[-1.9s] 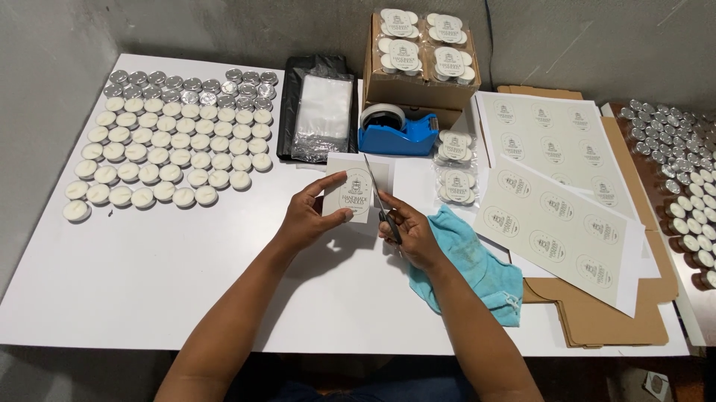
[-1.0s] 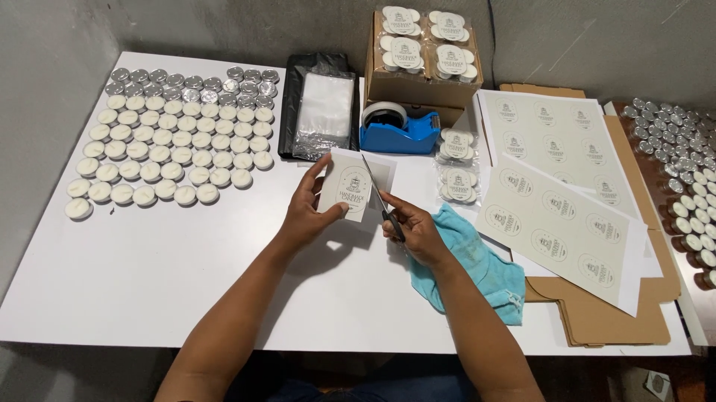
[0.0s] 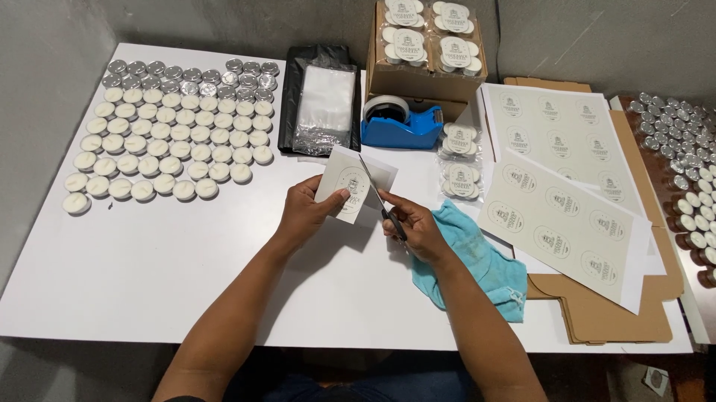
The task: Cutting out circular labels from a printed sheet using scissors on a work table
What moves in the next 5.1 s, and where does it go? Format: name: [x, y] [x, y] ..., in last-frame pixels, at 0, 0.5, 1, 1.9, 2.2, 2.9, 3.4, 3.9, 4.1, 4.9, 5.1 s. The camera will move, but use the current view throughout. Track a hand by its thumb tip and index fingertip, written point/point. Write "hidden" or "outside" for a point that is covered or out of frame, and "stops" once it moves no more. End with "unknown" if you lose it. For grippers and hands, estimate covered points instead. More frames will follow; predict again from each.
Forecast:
left hand: [353, 193]/[347, 181] [349, 195]/[343, 180] [350, 199]/[343, 180] [347, 193]/[336, 174] stops

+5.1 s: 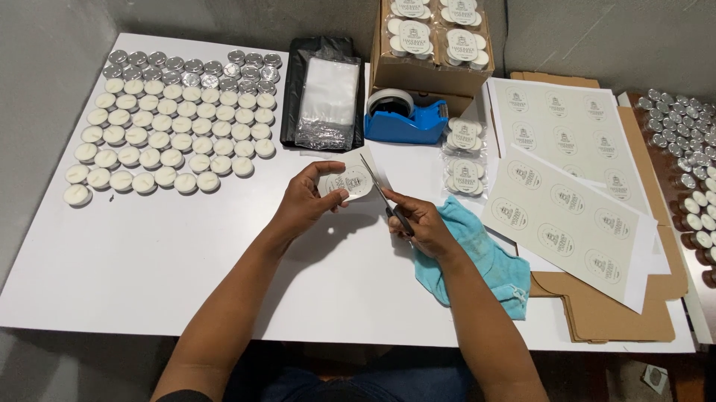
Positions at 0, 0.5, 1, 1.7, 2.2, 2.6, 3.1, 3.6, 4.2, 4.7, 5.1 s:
black-handled scissors: [387, 203] [375, 201] [376, 204] [378, 205] [379, 205] [380, 207] [381, 209] [373, 201] stops
left hand: [346, 194]/[341, 167] [345, 178]/[342, 184] [348, 180]/[343, 189] [348, 182]/[344, 189] [348, 182]/[342, 188] [347, 181]/[342, 187] [350, 186]/[344, 191] [345, 179]/[343, 191] [353, 184]/[352, 194] stops
right hand: [389, 221]/[385, 192] [373, 221]/[373, 191] [375, 224]/[375, 191] [378, 224]/[376, 192] [380, 224]/[377, 194] [380, 225]/[376, 195] [383, 225]/[377, 195] [376, 221]/[374, 192] [375, 226]/[372, 194] stops

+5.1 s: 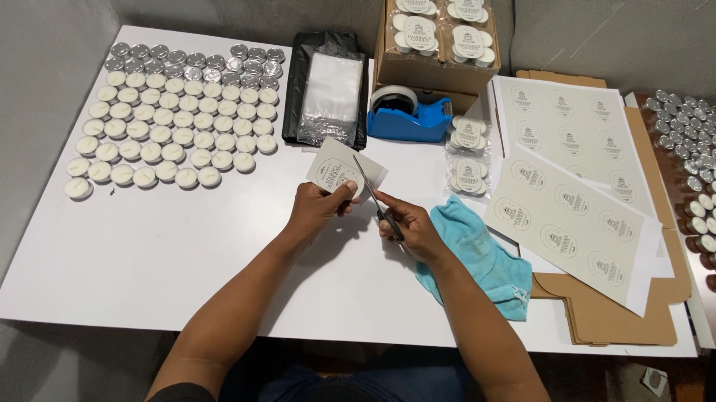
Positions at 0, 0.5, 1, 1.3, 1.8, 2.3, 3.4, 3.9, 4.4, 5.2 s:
left hand: [357, 184]/[355, 193] [356, 188]/[352, 197] [356, 191]/[351, 197] [351, 190]/[348, 199] [352, 188]/[350, 201] [350, 190]/[348, 200] [339, 176]/[340, 184] [339, 178]/[339, 186] [338, 177]/[338, 185] [347, 182]/[346, 189]

